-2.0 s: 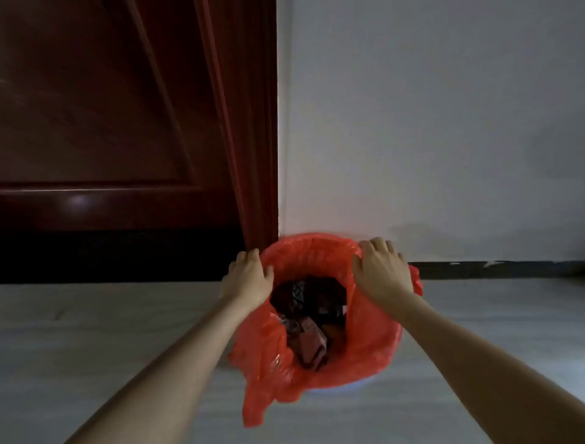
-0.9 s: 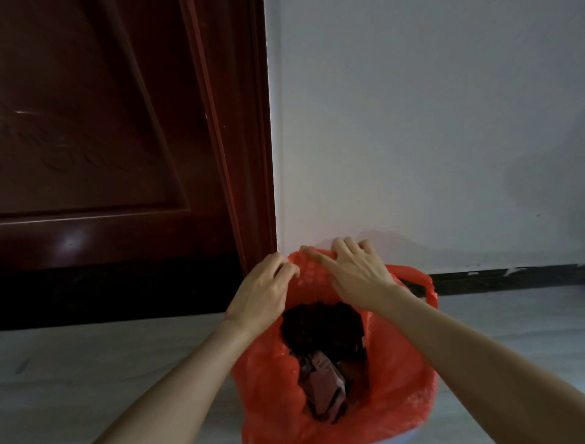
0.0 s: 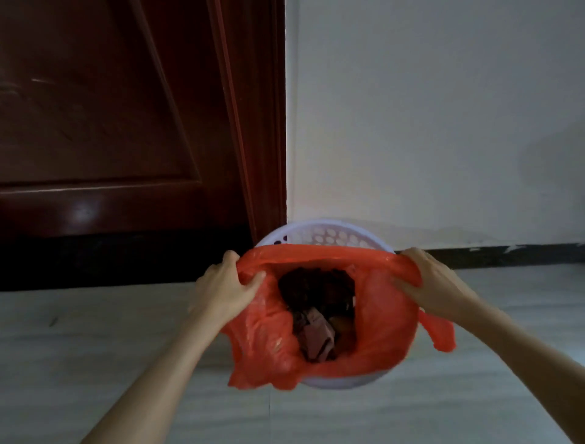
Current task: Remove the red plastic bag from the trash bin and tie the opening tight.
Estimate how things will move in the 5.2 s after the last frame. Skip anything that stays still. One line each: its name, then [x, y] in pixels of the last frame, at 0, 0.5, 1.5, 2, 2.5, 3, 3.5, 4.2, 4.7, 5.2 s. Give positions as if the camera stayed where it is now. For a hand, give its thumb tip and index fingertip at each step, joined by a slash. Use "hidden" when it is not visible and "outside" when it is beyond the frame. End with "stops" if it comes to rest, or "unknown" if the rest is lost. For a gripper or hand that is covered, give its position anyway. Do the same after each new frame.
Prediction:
small red plastic trash bag: [324, 314] [320, 312] [315, 324] [333, 315] [327, 321] [300, 228] [72, 284] [40, 358] [31, 358] [56, 350]
left hand: [261, 271]/[240, 263] [244, 261]/[229, 259] [258, 292]/[263, 291] [278, 302]/[294, 287] [292, 251]/[309, 225] [212, 156]/[221, 125] outside outside outside [10, 265]/outside
right hand: [392, 280]/[397, 261] [414, 282]/[415, 276] [369, 345]/[372, 322] [377, 287]/[377, 283] [398, 256]/[389, 265] [371, 137]/[354, 127] [128, 190]/[99, 166] [112, 212]/[122, 210] [101, 189]/[91, 206] [89, 238]/[127, 178]

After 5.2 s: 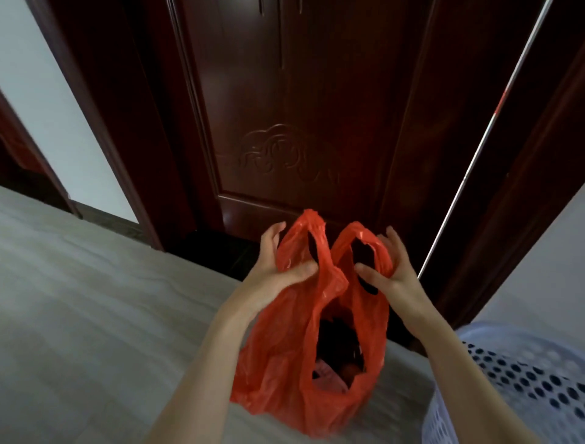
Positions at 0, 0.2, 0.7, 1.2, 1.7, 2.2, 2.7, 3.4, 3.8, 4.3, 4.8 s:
small red plastic trash bag: [311, 343] [318, 350] [320, 354] [308, 356] [316, 356] [314, 365] [315, 360] [315, 367] [323, 382] [327, 389] [321, 393]
left hand: [320, 270]/[290, 221] [339, 327]/[304, 243] [263, 292]/[271, 302] [271, 294]/[280, 296] [257, 309]/[277, 307] [267, 326]/[274, 319] [264, 288]/[282, 299] [277, 300]/[284, 302] [285, 308]/[290, 314] [303, 314]/[301, 318] [324, 343]/[327, 333]
right hand: [352, 265]/[381, 225] [345, 274]/[350, 250] [413, 270]/[407, 271] [331, 302]/[338, 272] [374, 296]/[367, 296] [363, 319]/[361, 314] [364, 314]/[359, 313] [351, 322]/[353, 324] [363, 310]/[353, 314] [341, 330]/[338, 326] [326, 326]/[323, 318]

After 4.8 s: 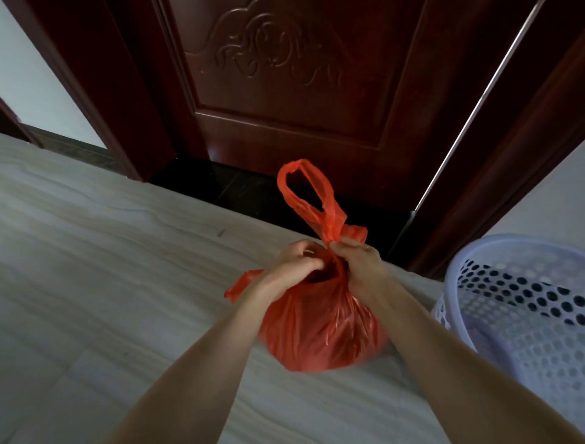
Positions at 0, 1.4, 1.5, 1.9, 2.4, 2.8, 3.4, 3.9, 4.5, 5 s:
small red plastic trash bag: [320, 311] [333, 303] [330, 296] [317, 295] [315, 307] [310, 301] [301, 321] [302, 312] [298, 298] [304, 307]
left hand: [323, 263]/[326, 253] [308, 244]/[324, 253] [298, 240]/[314, 253] [261, 263]/[279, 259] [288, 285]/[290, 285] [262, 234]/[274, 251] [221, 253]/[233, 275] [278, 242]/[278, 254] [284, 231]/[295, 249] [292, 238]/[300, 246]
right hand: [325, 247]/[322, 238] [347, 255]/[333, 243] [351, 253]/[339, 242] [365, 268]/[351, 258] [353, 265]/[347, 257] [349, 256]/[354, 252] [354, 282]/[347, 272] [361, 272]/[351, 262] [353, 274]/[342, 266] [350, 263]/[335, 263]

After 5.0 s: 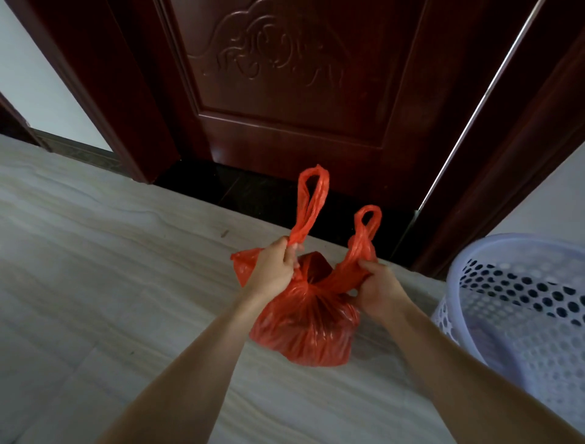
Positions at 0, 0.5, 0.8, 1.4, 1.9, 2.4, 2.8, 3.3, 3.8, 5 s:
small red plastic trash bag: [306, 307] [304, 306] [302, 307] [304, 329] [299, 279] [275, 285] [291, 281] [295, 300] [301, 312] [281, 407]
left hand: [293, 239]/[302, 247] [309, 274]/[293, 242] [321, 273]/[299, 249] [306, 273]/[305, 293] [286, 237]/[296, 234] [291, 255]/[291, 254] [292, 280]/[310, 258] [308, 269]/[306, 248] [303, 277]/[300, 271] [173, 377]/[163, 347]
right hand: [352, 263]/[337, 263] [370, 250]/[357, 241] [376, 235]/[372, 227] [344, 236]/[341, 246] [354, 257]/[356, 255] [366, 249]/[353, 247] [319, 286]/[312, 286] [344, 264]/[330, 268] [346, 278]/[337, 269] [255, 323]/[270, 336]

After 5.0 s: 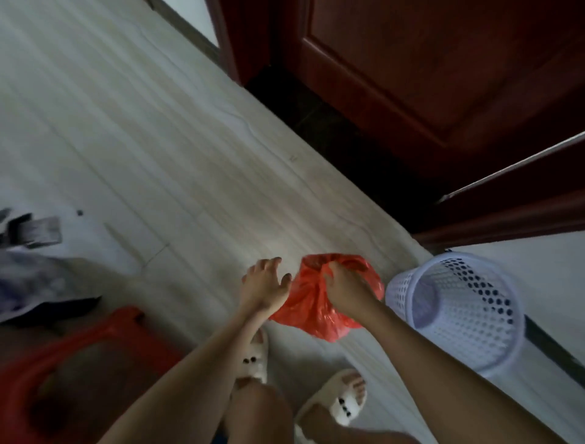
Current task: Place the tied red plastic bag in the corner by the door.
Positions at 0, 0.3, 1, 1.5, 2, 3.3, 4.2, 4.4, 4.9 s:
small red plastic trash bag: [325, 297] [275, 310] [40, 36] outside outside outside outside outside outside
left hand: [287, 272]/[278, 255] [144, 271]/[133, 235] outside outside outside unknown
right hand: [326, 270]/[326, 272] [264, 263]/[273, 283] outside outside outside unknown

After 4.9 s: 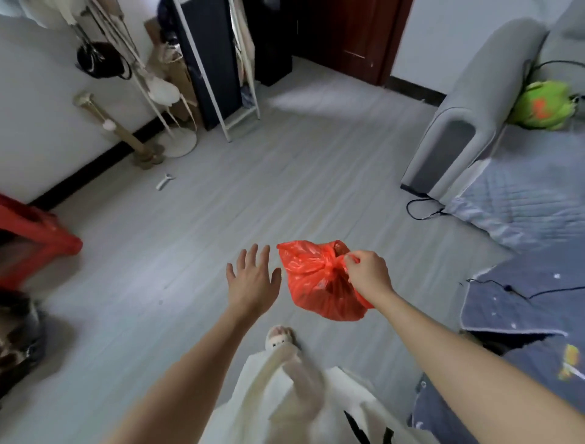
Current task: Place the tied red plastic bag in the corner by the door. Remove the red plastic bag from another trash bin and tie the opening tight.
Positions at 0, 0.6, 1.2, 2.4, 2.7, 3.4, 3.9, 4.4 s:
small red plastic trash bag: [325, 280] [364, 133] [402, 58] [429, 103] [428, 105] [427, 104] [427, 104] hidden
left hand: [277, 267]/[264, 242] [337, 80]/[332, 69] [387, 7]/[386, 2] [434, 41]/[446, 27] [430, 46]/[444, 33] [429, 41]/[435, 42] [393, 52]/[402, 60] [346, 78]/[350, 90]
right hand: [348, 256]/[342, 264] [388, 78]/[383, 85] [425, 4]/[419, 9] [441, 75]/[440, 79] [438, 79]/[438, 81] [438, 47]/[437, 54] [369, 63]/[370, 72] [309, 79]/[311, 92]

